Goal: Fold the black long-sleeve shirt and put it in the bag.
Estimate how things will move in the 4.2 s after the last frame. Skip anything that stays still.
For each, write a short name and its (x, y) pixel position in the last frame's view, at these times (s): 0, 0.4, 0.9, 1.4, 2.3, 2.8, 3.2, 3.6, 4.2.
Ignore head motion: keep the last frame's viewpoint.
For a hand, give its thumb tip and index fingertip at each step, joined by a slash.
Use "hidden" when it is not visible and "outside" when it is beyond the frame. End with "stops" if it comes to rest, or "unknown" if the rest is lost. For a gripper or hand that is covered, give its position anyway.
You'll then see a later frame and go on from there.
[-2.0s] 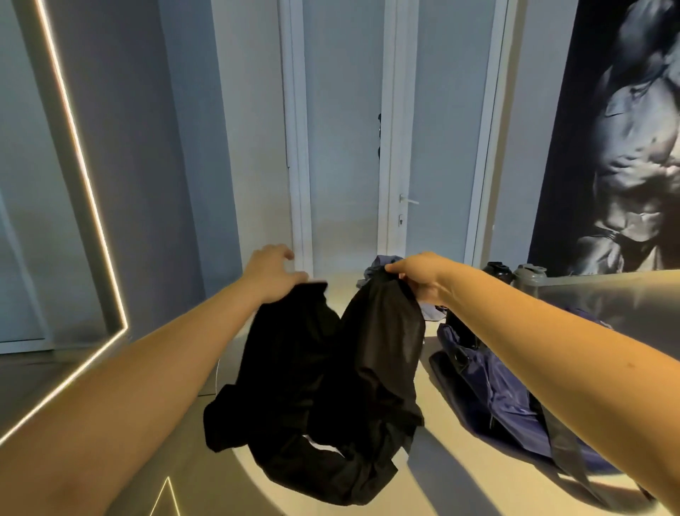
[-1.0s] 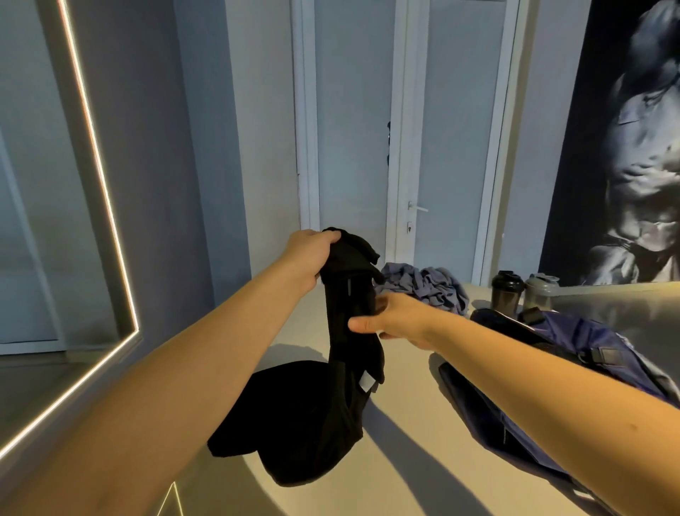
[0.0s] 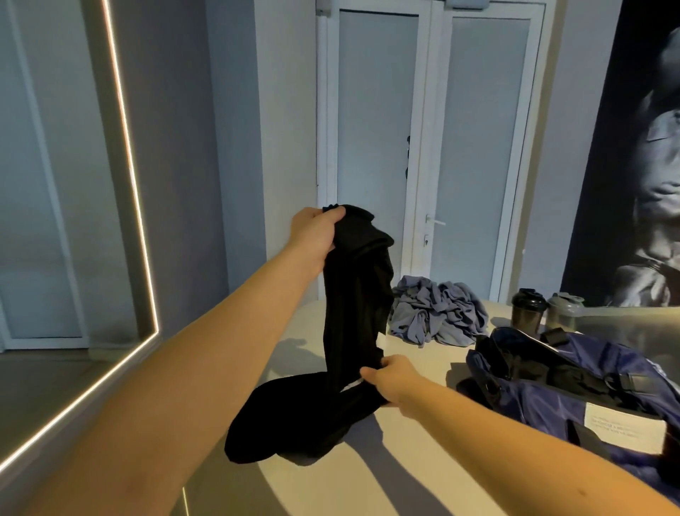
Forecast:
black shirt: (338, 356) (366, 381) (402, 407) (381, 371) (379, 276) (330, 271) (346, 346) (343, 386) (346, 398)
left hand: (343, 211)/(339, 215) (281, 322)/(272, 330) (364, 439)/(359, 384) (314, 276)/(318, 291) (261, 78)/(266, 98) (255, 84)/(263, 108) (280, 227)/(277, 244) (292, 292)/(291, 302) (309, 325)/(312, 320)
right hand: (361, 373)/(366, 378) (437, 307)/(429, 306) (429, 339)/(421, 336) (445, 297)/(446, 296) (512, 87)/(502, 101) (507, 68)/(505, 71) (415, 213)/(412, 215) (392, 293)/(390, 295) (381, 331)/(383, 312)

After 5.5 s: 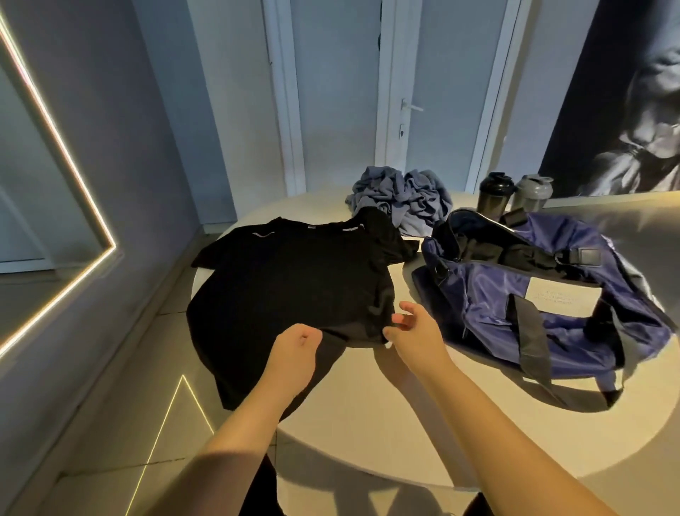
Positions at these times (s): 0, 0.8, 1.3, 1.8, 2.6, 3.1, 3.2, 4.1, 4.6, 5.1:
black shirt: (297, 293) (290, 294) (294, 300) (297, 319) (289, 314) (273, 322) (272, 321) (304, 321) (312, 315) (321, 308)
left hand: (313, 329)/(320, 335) (305, 339)/(303, 332) (321, 347)/(323, 342) (348, 389)/(351, 383) (198, 345)/(212, 344) (165, 411)/(174, 394) (161, 403)/(160, 391) (299, 404)/(302, 379) (278, 388)/(282, 359) (215, 256)/(190, 250)
right hand: (387, 333)/(400, 308) (346, 336)/(361, 299) (393, 290)/(394, 279) (381, 364)/(384, 366) (222, 341)/(213, 330) (166, 310)/(192, 310) (162, 320)/(194, 311) (286, 308)/(298, 301) (298, 308)/(298, 300) (263, 255)/(262, 251)

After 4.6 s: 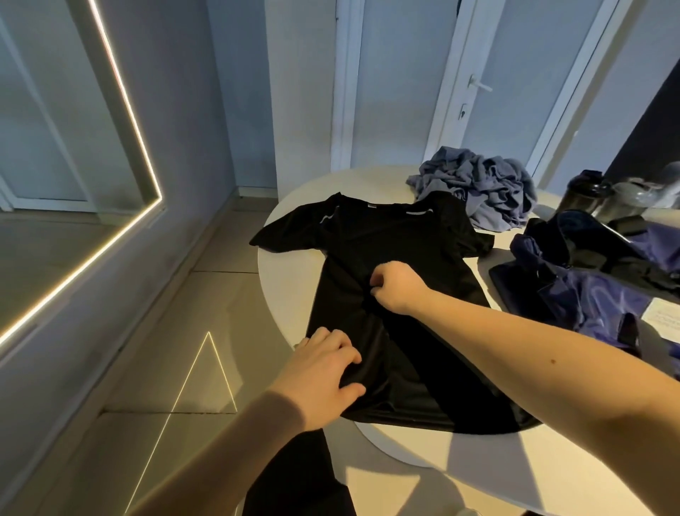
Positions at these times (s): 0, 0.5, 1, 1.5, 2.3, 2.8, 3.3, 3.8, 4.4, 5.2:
black shirt: (393, 303) (387, 293) (385, 274) (388, 262) (387, 268) (382, 268) (382, 273) (392, 303) (407, 308) (398, 303)
left hand: (368, 378)/(368, 347) (284, 224)/(258, 214) (285, 192)/(280, 203) (337, 179)/(335, 186) (325, 197)/(320, 198) (334, 191)/(323, 188) (359, 211)/(350, 193) (400, 304)/(376, 274) (420, 382)/(402, 362) (493, 320)/(475, 324)
right hand: (373, 292)/(371, 283) (337, 230)/(335, 225) (299, 208)/(300, 190) (385, 181)/(383, 175) (402, 200)/(400, 206) (398, 205)/(393, 190) (382, 219)/(379, 214) (448, 316)/(444, 301) (528, 403)/(532, 389) (516, 379)/(520, 370)

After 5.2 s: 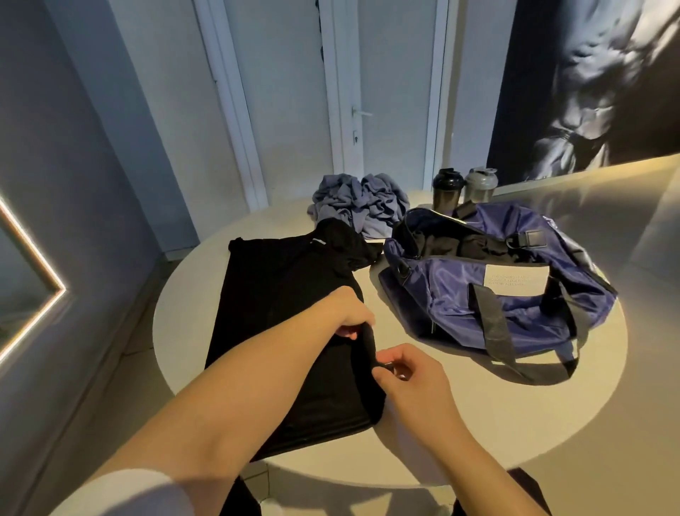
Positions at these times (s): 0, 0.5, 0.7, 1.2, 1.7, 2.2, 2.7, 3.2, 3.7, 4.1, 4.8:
black shirt: (297, 330) (273, 332) (270, 334) (293, 330) (293, 322) (285, 312) (290, 312) (291, 330) (291, 330) (291, 330) (285, 338)
left hand: (373, 321)/(360, 330) (289, 330)/(281, 323) (286, 342)/(281, 325) (292, 275)/(292, 269) (300, 250)/(298, 258) (254, 218)/(258, 238) (241, 260)/(244, 246) (251, 258)/(243, 246) (257, 366)/(245, 370) (248, 488)/(252, 425) (219, 434)/(233, 423)
right hand: (379, 371)/(377, 362) (289, 401)/(284, 392) (272, 401)/(273, 395) (348, 266)/(358, 266) (324, 227)/(330, 229) (268, 222)/(266, 224) (285, 244)/(287, 243) (267, 250)/(271, 240) (287, 348)/(277, 344) (283, 464)/(269, 407) (296, 467)/(276, 449)

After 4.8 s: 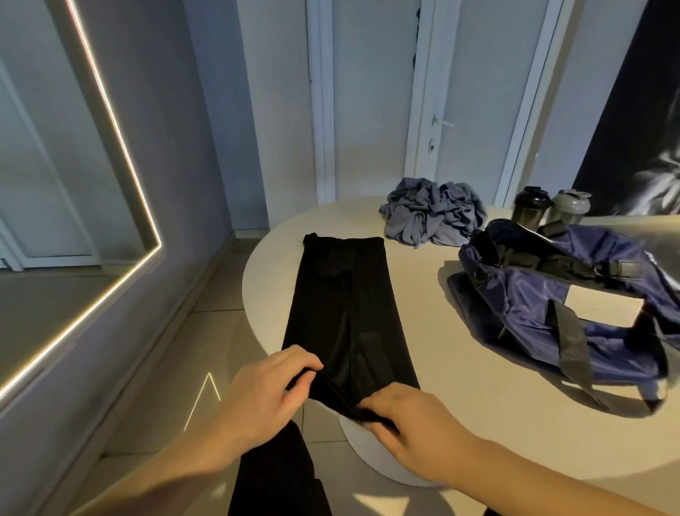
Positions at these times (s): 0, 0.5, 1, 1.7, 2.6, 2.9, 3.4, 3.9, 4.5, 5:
black shirt: (348, 319) (350, 318) (348, 309) (344, 297) (350, 311) (345, 299) (344, 316) (348, 319) (347, 320) (341, 324)
left hand: (313, 373)/(324, 368) (308, 285)/(315, 277) (315, 286)/(315, 275) (340, 308)/(340, 287) (326, 240)/(322, 238) (318, 234)/(319, 220) (324, 348)/(316, 340) (325, 318)/(313, 332) (361, 331)/(363, 309) (321, 312)/(293, 304)
right hand: (369, 419)/(350, 402) (371, 305)/(368, 309) (356, 292)/(350, 283) (350, 304)/(342, 290) (358, 249)/(360, 248) (361, 243)/(365, 238) (384, 336)/(380, 326) (398, 312)/(393, 316) (380, 315)/(390, 319) (374, 309)/(383, 301)

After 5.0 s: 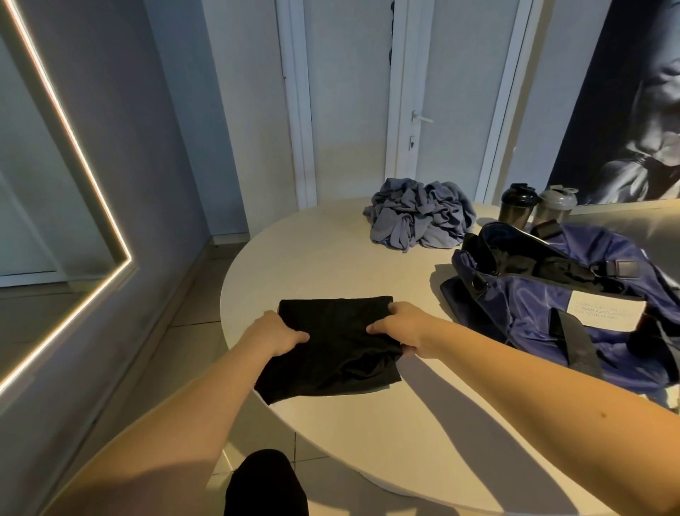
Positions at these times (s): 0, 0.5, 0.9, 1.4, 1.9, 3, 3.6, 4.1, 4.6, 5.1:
black shirt: (331, 346) (364, 318) (531, 265) (611, 235) (530, 252) (519, 286) (522, 281) (593, 281) (608, 302) (620, 317)
navy blue duffel bag: (568, 303) (568, 303) (568, 303) (568, 303) (539, 320) (534, 355) (536, 338) (537, 339) (535, 341) (530, 346)
left hand: (308, 333)/(277, 325) (371, 293)/(356, 284) (549, 241)/(546, 238) (646, 221)/(614, 199) (537, 242)/(527, 226) (522, 279)/(514, 263) (521, 275)/(511, 263) (592, 264)/(565, 256) (618, 288)/(573, 271) (616, 286)/(580, 285)
right hand: (368, 328)/(376, 317) (403, 301)/(398, 289) (551, 230)/(542, 228) outside/(623, 199) (610, 320)/(608, 312) (647, 342)/(649, 337) (628, 298)/(612, 223) (630, 303)/(634, 221) (670, 326)/(640, 248) outside/(676, 348)

